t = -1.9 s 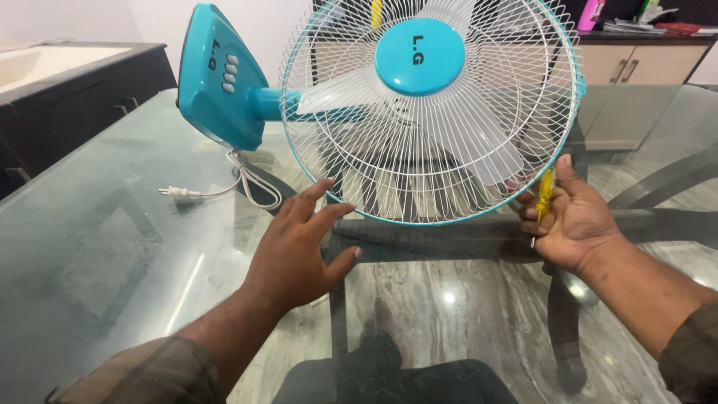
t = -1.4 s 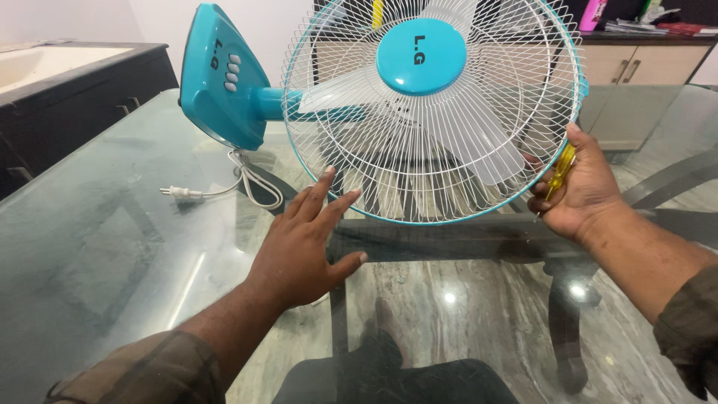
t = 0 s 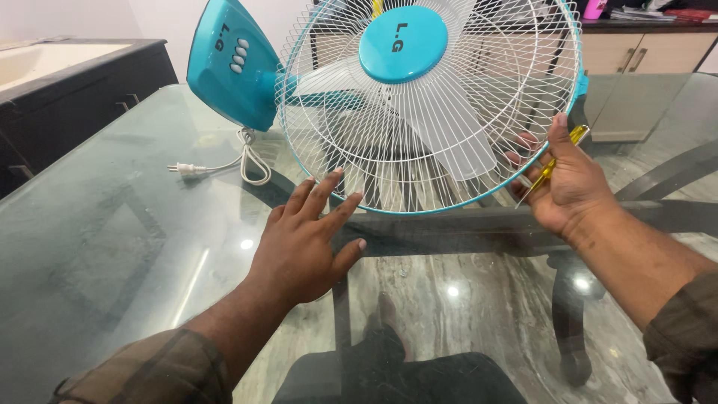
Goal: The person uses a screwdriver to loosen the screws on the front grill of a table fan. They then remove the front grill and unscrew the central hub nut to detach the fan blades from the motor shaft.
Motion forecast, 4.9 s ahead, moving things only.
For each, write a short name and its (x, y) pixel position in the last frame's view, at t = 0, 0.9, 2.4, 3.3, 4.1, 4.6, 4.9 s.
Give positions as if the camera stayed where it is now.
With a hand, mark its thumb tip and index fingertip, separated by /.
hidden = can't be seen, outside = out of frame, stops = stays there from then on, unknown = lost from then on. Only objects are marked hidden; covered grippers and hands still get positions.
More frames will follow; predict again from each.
yellow screwdriver: (551, 166) (540, 173) (553, 202) (477, 235) (321, 204) (325, 208) (366, 221)
left hand: (359, 247)/(357, 191) (358, 246)/(343, 189) (329, 210)/(303, 188) (355, 243)/(345, 239) (322, 191)/(334, 206) (340, 196)/(338, 196) (368, 231)/(360, 225)
right hand: (563, 113)/(529, 130) (540, 130)/(525, 135) (585, 166)/(545, 183) (488, 237)/(482, 229) (454, 226)/(449, 220) (603, 81)/(599, 70) (551, 98)/(548, 94)

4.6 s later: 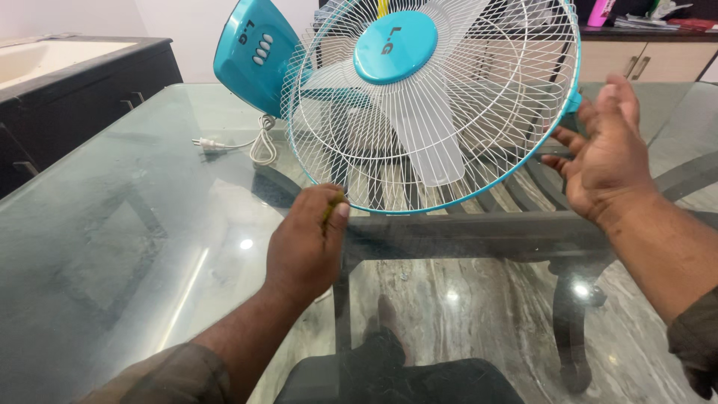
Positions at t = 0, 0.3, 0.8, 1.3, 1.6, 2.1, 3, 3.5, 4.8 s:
yellow screwdriver: (330, 211) (370, 225) (367, 219) (342, 207) (337, 204) (356, 217) (444, 228) (454, 188) (478, 180)
left hand: (345, 199)/(342, 198) (372, 234)/(364, 228) (367, 228)/(357, 226) (346, 212)/(340, 212) (339, 210)/(335, 208) (360, 223)/(355, 223) (442, 247)/(438, 226) (443, 215)/(447, 217) (464, 205)/(471, 206)
right hand: (609, 88)/(605, 77) (556, 104)/(553, 100) (540, 115)/(549, 108) (492, 139)/(512, 123) (495, 139)/(509, 119) (579, 139)/(520, 164) (464, 197)/(453, 206) (483, 159)/(478, 171) (503, 134)/(496, 153)

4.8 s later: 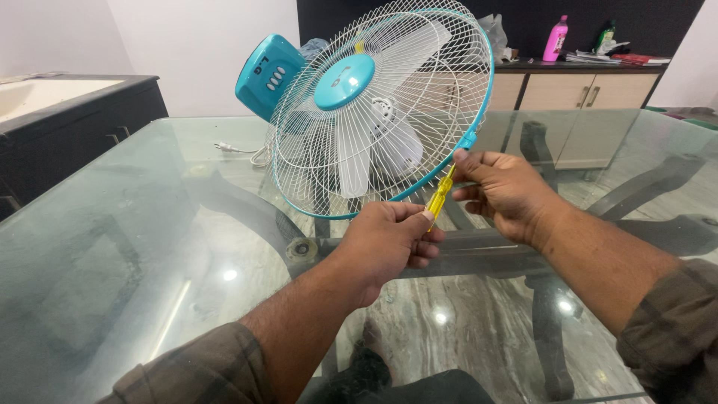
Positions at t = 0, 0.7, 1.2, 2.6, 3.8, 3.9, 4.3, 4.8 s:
yellow screwdriver: (441, 194) (435, 188) (436, 185) (427, 185) (427, 193) (426, 192) (430, 193) (438, 193)
left hand: (427, 216)/(435, 218) (432, 206)/(432, 223) (430, 200)/(424, 234) (425, 200)/(416, 210) (422, 209)/(420, 228) (419, 210)/(417, 227) (426, 210)/(428, 222) (430, 209)/(439, 226)
right hand: (460, 153)/(456, 170) (483, 129)/(478, 131) stops

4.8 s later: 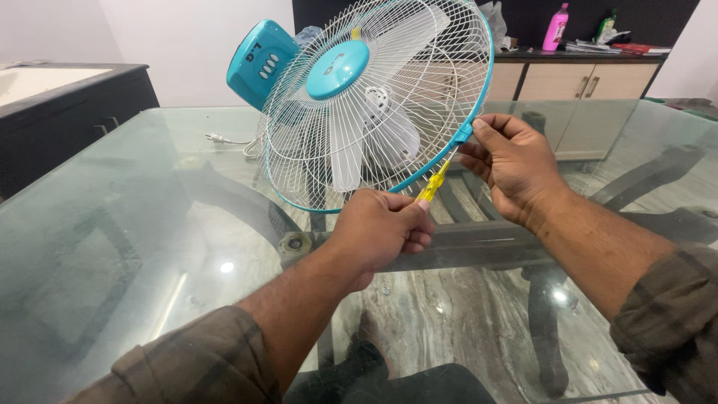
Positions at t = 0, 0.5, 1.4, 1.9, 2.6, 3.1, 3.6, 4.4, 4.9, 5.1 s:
yellow screwdriver: (434, 185) (430, 183) (435, 190) (441, 189) (442, 189) (444, 188) (445, 188) (445, 190) (436, 187) (439, 203)
left hand: (426, 202)/(435, 219) (427, 200)/(414, 213) (353, 185)/(324, 141) (353, 221)/(338, 160) (353, 219)/(328, 159) (355, 233)/(312, 176) (335, 192)/(333, 191) (350, 195)/(339, 190) stops
right hand: (478, 123)/(472, 125) (480, 127)/(480, 127) (436, 173)/(431, 180) (439, 170)/(440, 182) (445, 168)/(437, 179) (443, 163)/(440, 177) (448, 165)/(436, 173) (435, 173)/(441, 186) (445, 160)/(434, 167) (433, 184)/(432, 195)

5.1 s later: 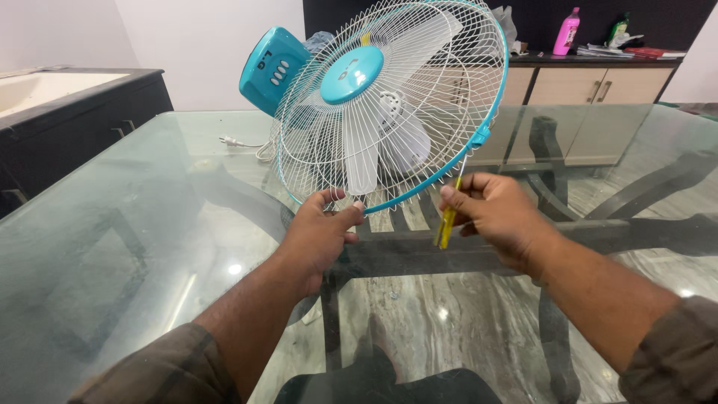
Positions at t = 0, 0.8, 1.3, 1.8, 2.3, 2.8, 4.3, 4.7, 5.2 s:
yellow screwdriver: (451, 209) (396, 212) (340, 189) (326, 190) (365, 210) (403, 232) (432, 182) (431, 181) (434, 188)
left hand: (363, 206)/(346, 196) (390, 230)/(398, 232) (340, 200)/(350, 214) (327, 204)/(338, 215) (364, 229)/(367, 245) (412, 250)/(400, 253) (416, 205)/(419, 208) (416, 202)/(421, 203) (416, 209)/(429, 215)
right hand: (445, 190)/(444, 201) (439, 193)/(427, 218) (489, 139)/(492, 122) (481, 150)/(481, 125) (473, 195)/(472, 185) (432, 219)/(411, 225) (479, 151)/(482, 122) (477, 158)/(485, 120) (474, 165)/(482, 122)

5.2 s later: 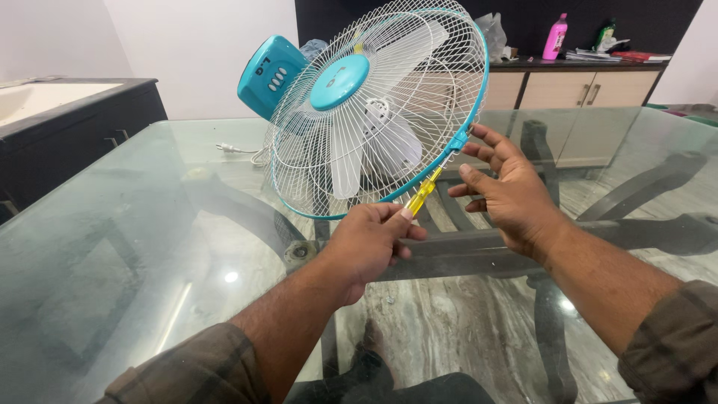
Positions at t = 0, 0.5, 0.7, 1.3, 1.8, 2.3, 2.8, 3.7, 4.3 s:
left hand: (407, 214)/(420, 220) (421, 214)/(415, 221) (412, 200)/(428, 220) (402, 194)/(423, 215) (418, 190)/(406, 204) (407, 203)/(422, 221) (405, 204)/(422, 221) (416, 200)/(420, 212) (426, 205)/(426, 218)
right hand: (463, 169)/(470, 128) (459, 174)/(471, 129) (460, 173)/(473, 125) (458, 173)/(476, 124) (458, 176)/(475, 126) (458, 177)/(472, 127) (459, 178)/(472, 127) (451, 175)/(470, 125) (448, 177)/(474, 125)

